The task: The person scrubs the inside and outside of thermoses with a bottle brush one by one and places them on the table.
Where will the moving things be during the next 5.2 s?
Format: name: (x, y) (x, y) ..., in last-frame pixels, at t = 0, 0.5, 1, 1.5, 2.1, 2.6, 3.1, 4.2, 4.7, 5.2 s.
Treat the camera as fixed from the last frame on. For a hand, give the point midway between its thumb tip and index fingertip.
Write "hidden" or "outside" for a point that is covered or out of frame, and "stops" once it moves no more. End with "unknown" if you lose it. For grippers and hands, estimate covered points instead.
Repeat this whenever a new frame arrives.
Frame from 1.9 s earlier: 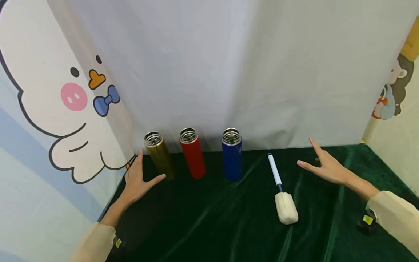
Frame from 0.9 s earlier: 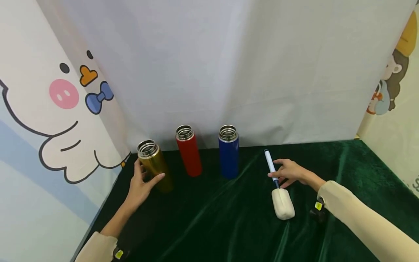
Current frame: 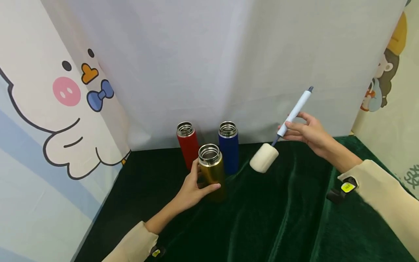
gold thermos: (213, 173) (225, 174) (228, 179) (227, 178) (227, 178) (230, 178) (221, 186) (225, 192) (226, 193) (228, 195)
bottle brush with white sponge and light blue handle: (282, 132) (275, 109) (261, 107) (233, 122) (227, 141) (232, 161) (249, 163) (243, 178) (272, 161) (270, 167)
left hand: (209, 167) (222, 169) (225, 172) (224, 175) (224, 176) (226, 178) (218, 186) (218, 192) (218, 193) (220, 195)
right hand: (279, 120) (278, 95) (264, 87) (228, 111) (222, 127) (227, 151) (261, 139) (252, 162) (284, 141) (283, 151)

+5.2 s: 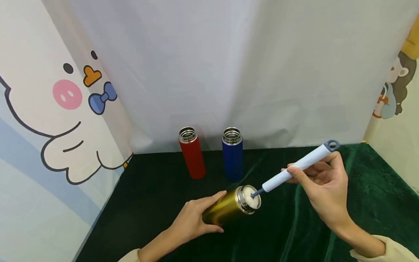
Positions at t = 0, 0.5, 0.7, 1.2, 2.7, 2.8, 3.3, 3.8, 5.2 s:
gold thermos: (230, 206) (231, 206) (231, 208) (228, 202) (228, 204) (225, 202) stops
bottle brush with white sponge and light blue handle: (277, 180) (250, 195) (263, 188) (254, 194) (248, 190) (247, 191) (279, 172) (246, 194) (254, 181)
right hand: (292, 163) (260, 179) (279, 163) (270, 177) (254, 176) (251, 178) (292, 152) (249, 179) (266, 163)

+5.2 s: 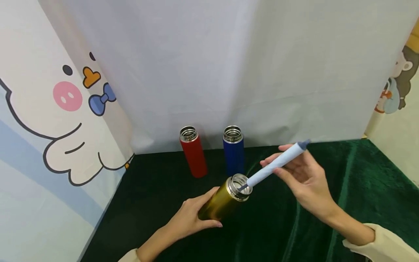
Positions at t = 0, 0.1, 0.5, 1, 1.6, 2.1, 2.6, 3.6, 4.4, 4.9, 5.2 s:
gold thermos: (225, 199) (227, 200) (225, 203) (224, 202) (229, 203) (228, 203) (228, 200) (229, 201) (228, 202) (226, 197) (234, 203)
bottle brush with white sponge and light blue handle: (256, 178) (262, 177) (273, 172) (263, 177) (249, 192) (282, 173) (248, 188) (249, 191) (295, 167) (279, 164) (255, 189)
right hand: (267, 160) (277, 156) (290, 152) (281, 158) (259, 174) (297, 153) (257, 171) (256, 175) (313, 145) (295, 146) (254, 179)

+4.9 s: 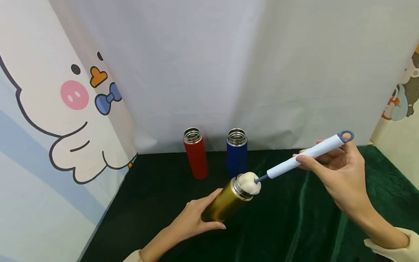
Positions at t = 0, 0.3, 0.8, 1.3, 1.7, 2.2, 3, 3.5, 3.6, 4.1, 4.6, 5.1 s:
gold thermos: (228, 199) (236, 207) (234, 204) (227, 197) (234, 196) (245, 211) (238, 205) (241, 208) (242, 208) (230, 194) (230, 204) (226, 194)
bottle brush with white sponge and light blue handle: (283, 168) (259, 193) (279, 183) (353, 147) (327, 169) (320, 163) (321, 177) (322, 166) (327, 165) (330, 176) (296, 166) (277, 194)
left hand: (222, 202) (226, 205) (225, 204) (219, 200) (225, 200) (231, 207) (229, 205) (230, 207) (229, 207) (222, 198) (226, 199) (222, 191)
right hand: (300, 151) (258, 182) (293, 163) (368, 131) (341, 150) (337, 149) (339, 156) (343, 152) (345, 153) (343, 162) (316, 163) (295, 180)

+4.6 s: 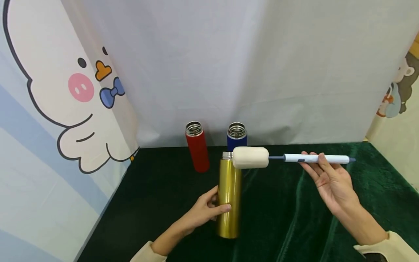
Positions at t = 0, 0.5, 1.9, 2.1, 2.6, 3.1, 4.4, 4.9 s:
gold thermos: (229, 195) (226, 186) (220, 185) (229, 194) (229, 194) (218, 181) (222, 188) (227, 194)
bottle brush with white sponge and light blue handle: (293, 158) (275, 186) (274, 194) (269, 176) (265, 172) (275, 200) (273, 194) (266, 180)
left hand: (226, 190) (222, 183) (218, 180) (224, 188) (221, 185) (212, 174) (219, 183) (220, 185)
right hand: (312, 155) (292, 172) (282, 174) (281, 164) (279, 165) (283, 177) (281, 171) (279, 169)

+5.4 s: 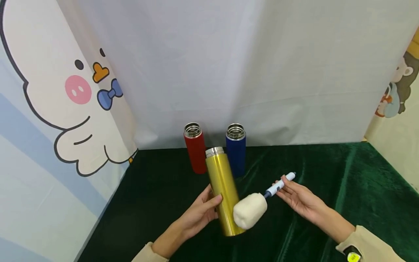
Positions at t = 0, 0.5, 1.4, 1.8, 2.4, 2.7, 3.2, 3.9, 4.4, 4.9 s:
gold thermos: (225, 191) (227, 197) (233, 200) (221, 187) (233, 201) (224, 192) (225, 190) (222, 186) (226, 191) (226, 192)
bottle brush with white sponge and light blue handle: (269, 193) (265, 174) (262, 158) (268, 192) (264, 164) (266, 176) (267, 186) (269, 190) (269, 187) (265, 174)
left hand: (219, 183) (221, 187) (223, 190) (217, 182) (225, 193) (220, 186) (219, 184) (215, 179) (219, 184) (221, 186)
right hand: (276, 173) (278, 164) (276, 155) (277, 174) (277, 160) (278, 168) (276, 171) (277, 177) (276, 170) (276, 166)

